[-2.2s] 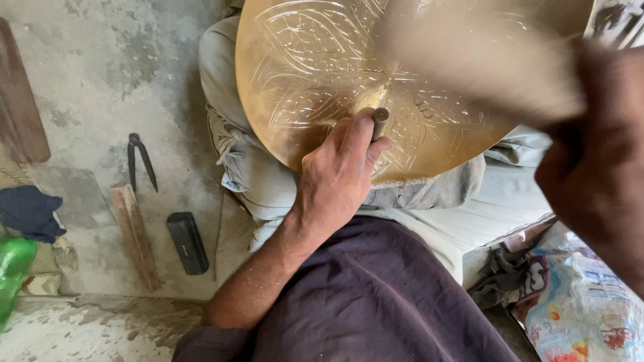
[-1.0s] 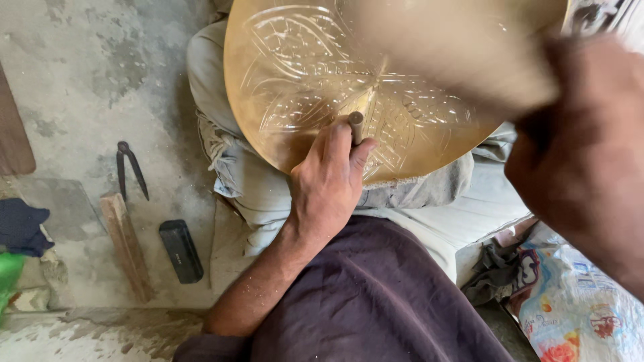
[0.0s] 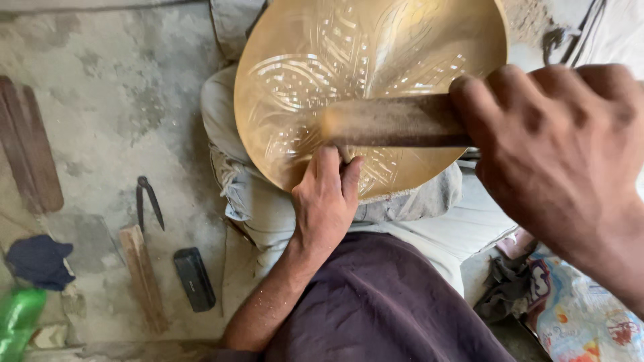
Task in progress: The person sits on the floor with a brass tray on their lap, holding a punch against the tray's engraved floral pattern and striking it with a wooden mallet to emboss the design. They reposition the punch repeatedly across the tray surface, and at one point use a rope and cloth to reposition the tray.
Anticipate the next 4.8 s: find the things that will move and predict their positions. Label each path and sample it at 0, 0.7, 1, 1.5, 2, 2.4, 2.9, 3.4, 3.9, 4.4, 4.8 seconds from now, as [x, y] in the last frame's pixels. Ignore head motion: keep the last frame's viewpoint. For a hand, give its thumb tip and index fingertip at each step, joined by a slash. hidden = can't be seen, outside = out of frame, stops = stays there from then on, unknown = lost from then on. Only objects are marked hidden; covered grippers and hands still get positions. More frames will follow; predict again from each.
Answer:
wooden mallet: [413, 121] [515, 178] [495, 205] [485, 176] [429, 124] [380, 103] [473, 109] [560, 154] [543, 125] [494, 118] [497, 117]
metal engraving punch: [344, 154] [378, 141] [397, 153] [386, 151] [338, 153] [329, 159] [386, 140] [394, 143] [394, 143] [385, 143] [382, 144]
left hand: [362, 161]/[340, 153] [377, 161]/[379, 129] [386, 170]/[407, 139] [382, 164]/[388, 143] [363, 156]/[341, 155] [358, 161]/[336, 161] [386, 158]/[378, 135] [394, 167]/[394, 130] [394, 165]/[390, 135] [391, 163]/[386, 132] [391, 164]/[382, 136]
right hand: [496, 110]/[476, 82] [499, 220]/[532, 183] [490, 239]/[521, 211] [510, 185]/[523, 157] [519, 137]/[492, 93] [503, 135]/[468, 93] [535, 163]/[519, 128] [525, 187]/[524, 153] [520, 174]/[518, 139] [516, 170]/[515, 132] [518, 163]/[517, 123]

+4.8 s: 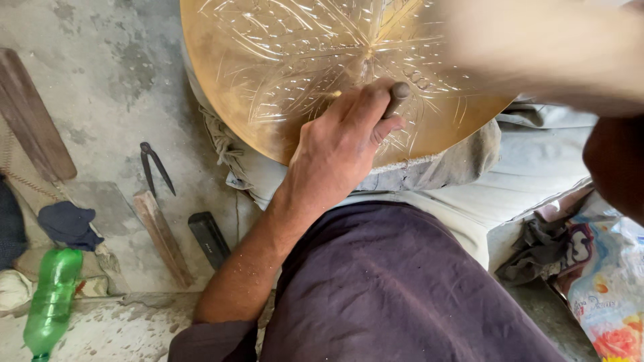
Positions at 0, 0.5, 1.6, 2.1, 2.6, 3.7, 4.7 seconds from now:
wooden mallet: [553, 55] [630, 58] [523, 56] [527, 38] [496, 32] [439, 88] [498, 66]
metal engraving punch: [394, 100] [386, 98] [374, 102] [366, 105] [361, 108] hidden [330, 118]
left hand: [406, 124]/[394, 90] [399, 122]/[383, 87] [393, 121]/[373, 98] [386, 120]/[364, 92] [382, 122]/[356, 116] [373, 124]/[349, 107] [364, 120]/[334, 109]
right hand: [575, 118]/[582, 62] [581, 120]/[587, 61] [616, 113]/[596, 42] [612, 106]/[587, 29] [604, 96]/[583, 32] [590, 107]/[557, 43] [624, 116]/[612, 31]

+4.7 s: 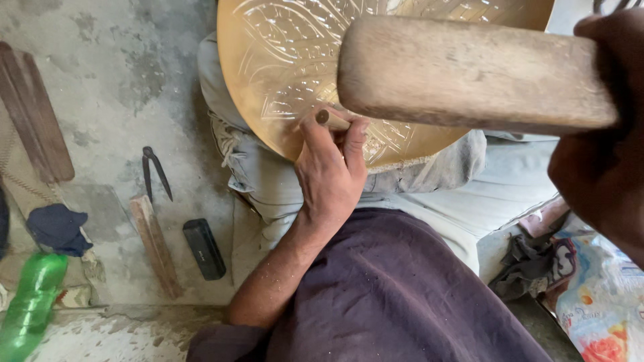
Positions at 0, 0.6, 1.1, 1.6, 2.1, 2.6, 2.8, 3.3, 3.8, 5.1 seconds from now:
wooden mallet: [483, 75] [395, 99] [545, 94] [550, 106] [593, 105] [542, 94] [519, 94] [506, 87] [565, 69] [604, 69]
metal engraving punch: [333, 121] [376, 111] [413, 103] [435, 110] [378, 91] [406, 108] [408, 106] [403, 105] [394, 105] [377, 103]
left hand: [364, 123]/[337, 114] [362, 129]/[343, 112] [401, 126]/[404, 91] [393, 113]/[423, 94] [393, 120]/[388, 79] [396, 129]/[408, 94] [394, 127]/[403, 98] [397, 132]/[405, 91] [393, 129]/[396, 90] [388, 121]/[377, 91]
right hand: [590, 119]/[574, 44] [548, 116]/[533, 55] [546, 158]/[571, 106] [535, 161]/[562, 110] [534, 162]/[576, 114] [541, 130]/[564, 95] [554, 126]/[557, 95] [558, 110]/[559, 76] [546, 110]/[541, 82] [554, 103]/[546, 55]

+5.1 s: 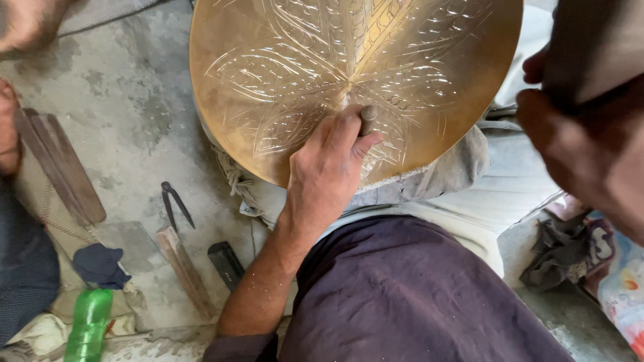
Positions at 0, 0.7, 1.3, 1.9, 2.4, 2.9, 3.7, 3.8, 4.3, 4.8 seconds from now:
wooden mallet: [599, 55] [474, 63] [475, 55] [460, 53] [445, 74] [436, 79] [502, 80] [639, 37] [584, 136] [609, 125]
metal engraving punch: [366, 121] [368, 120] [360, 124] [352, 127] [348, 134] [346, 140] [291, 143] [249, 165] [284, 194] [324, 131]
left hand: [381, 136]/[365, 109] [383, 134]/[363, 105] [377, 135]/[357, 113] [372, 134]/[348, 118] [368, 137]/[343, 122] [365, 137]/[340, 127] [321, 148]/[306, 144] [281, 171]/[266, 164] [307, 200]/[295, 196] [352, 136]/[325, 133]
right hand: [551, 95]/[533, 49] [544, 91]/[526, 50] [536, 92]/[521, 54] [528, 96]/[517, 61] [522, 93]/[512, 63] [519, 93]/[511, 65] [572, 100]/[591, 75] [567, 115]/[609, 97] [540, 152]/[559, 142] [553, 143]/[595, 128]

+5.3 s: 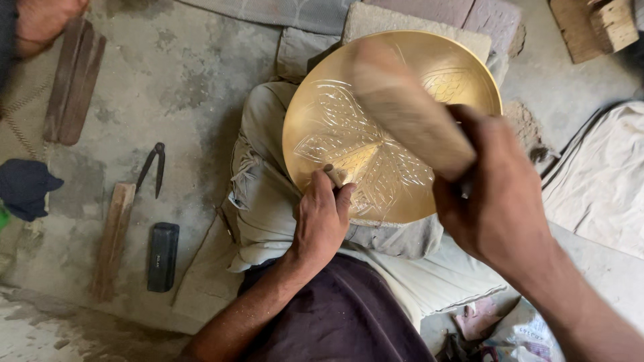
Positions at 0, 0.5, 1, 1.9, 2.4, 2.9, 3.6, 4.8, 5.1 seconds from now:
wooden mallet: [423, 116] [439, 186] [524, 228] [492, 199] [477, 203] [522, 186] [476, 183] [457, 174] [450, 182]
metal engraving punch: [335, 175] [378, 183] [399, 196] [389, 188] [396, 185] [390, 184] [385, 181] [380, 178] [380, 178]
left hand: [354, 187]/[335, 180] [370, 192]/[377, 175] [380, 207]/[395, 189] [371, 200]/[388, 175] [371, 198]/[392, 177] [375, 197]/[386, 176] [378, 201]/[380, 175] [376, 195]/[373, 174] [375, 197]/[372, 175]
right hand: [454, 171]/[457, 114] [490, 214]/[490, 183] [474, 272]/[503, 253] [500, 249]/[521, 195] [490, 245]/[504, 201] [502, 232]/[505, 188] [493, 224]/[488, 188] [504, 207]/[495, 173] [495, 201]/[487, 172]

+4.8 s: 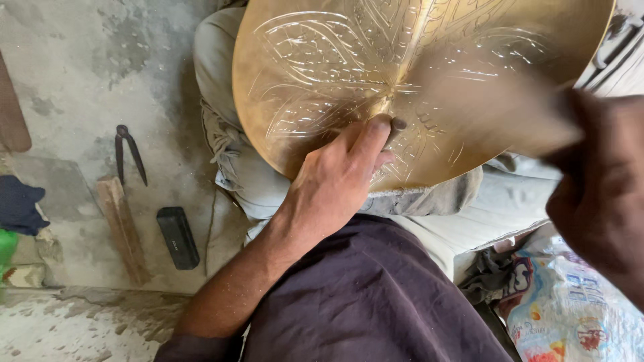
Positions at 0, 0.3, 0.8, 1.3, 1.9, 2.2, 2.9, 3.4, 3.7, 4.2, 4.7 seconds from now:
wooden mallet: [503, 106] [492, 117] [480, 119] [476, 116] [482, 113] [531, 84] [474, 96] [455, 74] [435, 120] [512, 117] [408, 159]
metal engraving punch: [393, 131] [393, 131] [383, 134] [379, 131] [372, 138] [368, 135] [360, 137] [354, 138] [350, 139] [329, 147] [359, 143]
left hand: [391, 153]/[383, 128] [390, 156]/[382, 128] [389, 154]/[375, 127] [385, 156]/[373, 128] [384, 155]/[370, 123] [381, 156]/[366, 122] [376, 156]/[357, 128] [374, 154]/[350, 135] [370, 153]/[349, 138] [361, 148]/[336, 137] [354, 156]/[326, 137]
right hand: [575, 145]/[566, 99] [561, 138]/[553, 97] [574, 148]/[572, 91] [581, 141]/[562, 87] [578, 137]/[557, 93] [564, 141]/[571, 65] [569, 137]/[539, 80] [550, 128]/[535, 74] [540, 131]/[536, 89] [586, 168]/[616, 100] [512, 149]/[506, 65]

